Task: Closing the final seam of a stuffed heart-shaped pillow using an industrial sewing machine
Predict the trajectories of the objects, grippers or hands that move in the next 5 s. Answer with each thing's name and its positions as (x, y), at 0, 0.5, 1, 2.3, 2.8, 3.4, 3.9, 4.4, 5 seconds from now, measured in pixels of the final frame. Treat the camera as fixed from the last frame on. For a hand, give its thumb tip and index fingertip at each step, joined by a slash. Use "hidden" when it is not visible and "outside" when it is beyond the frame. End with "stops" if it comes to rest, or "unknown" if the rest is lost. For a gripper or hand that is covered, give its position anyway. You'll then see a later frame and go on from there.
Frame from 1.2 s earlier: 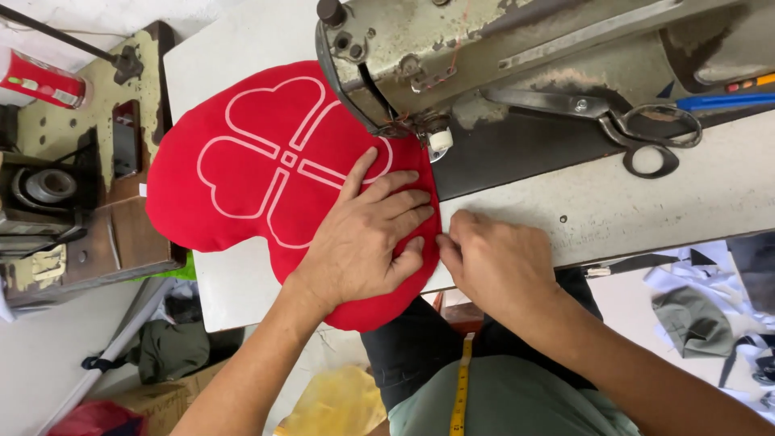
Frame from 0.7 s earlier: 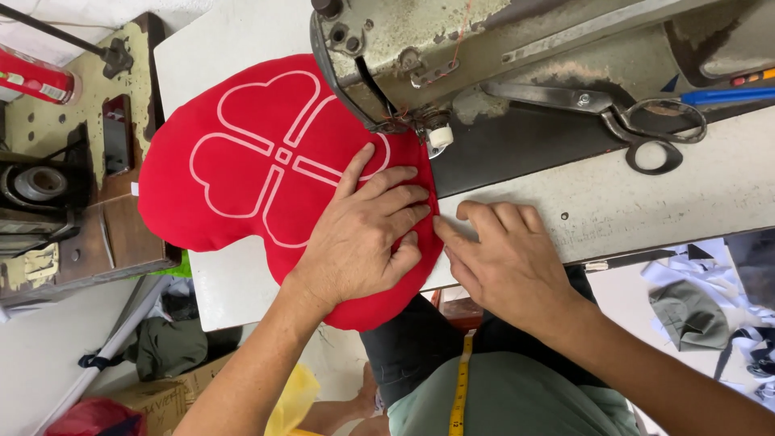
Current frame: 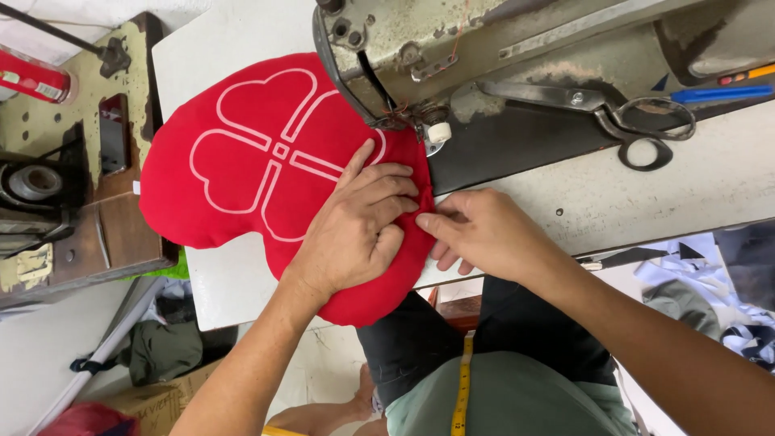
red heart-shaped pillow with clover print: (294, 184) (291, 187) (293, 188) (281, 193) (294, 188) (292, 187) (288, 185) (290, 188) (298, 186)
left hand: (392, 217)/(417, 205) (396, 226)/(419, 201) (397, 227)/(419, 204) (399, 231)/(418, 202) (392, 221)/(418, 206) (408, 219)/(418, 198) (407, 223)/(408, 207) (419, 199)/(404, 194) (425, 197)/(417, 192)
right hand: (419, 219)/(424, 233) (436, 232)/(441, 260) (427, 221)/(431, 246) unknown

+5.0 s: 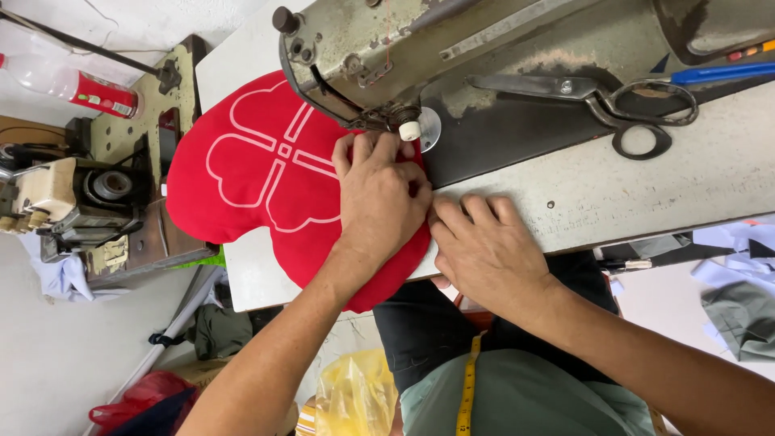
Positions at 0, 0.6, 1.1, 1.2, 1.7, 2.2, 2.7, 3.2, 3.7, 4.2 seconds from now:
red heart-shaped pillow with clover print: (302, 184) (295, 198) (292, 204) (293, 200) (305, 192) (312, 195) (316, 197) (313, 199) (299, 202) (292, 200)
left hand: (423, 192)/(417, 187) (407, 239)/(403, 198) (406, 218)/(397, 187) (398, 208)/(399, 186) (413, 165)/(406, 175) (410, 160)/(404, 166) (413, 155)/(408, 158) (429, 192)/(419, 177) (426, 206)/(418, 185) (413, 197)/(406, 185)
right hand: (443, 246)/(446, 238) (443, 244)/(444, 236) (443, 248)/(441, 235) (442, 248)/(444, 235) (443, 252)/(445, 228) (451, 254)/(451, 233) (455, 253)/(458, 235) (453, 254)/(454, 234) (439, 254)/(447, 238) (431, 244)/(433, 225)

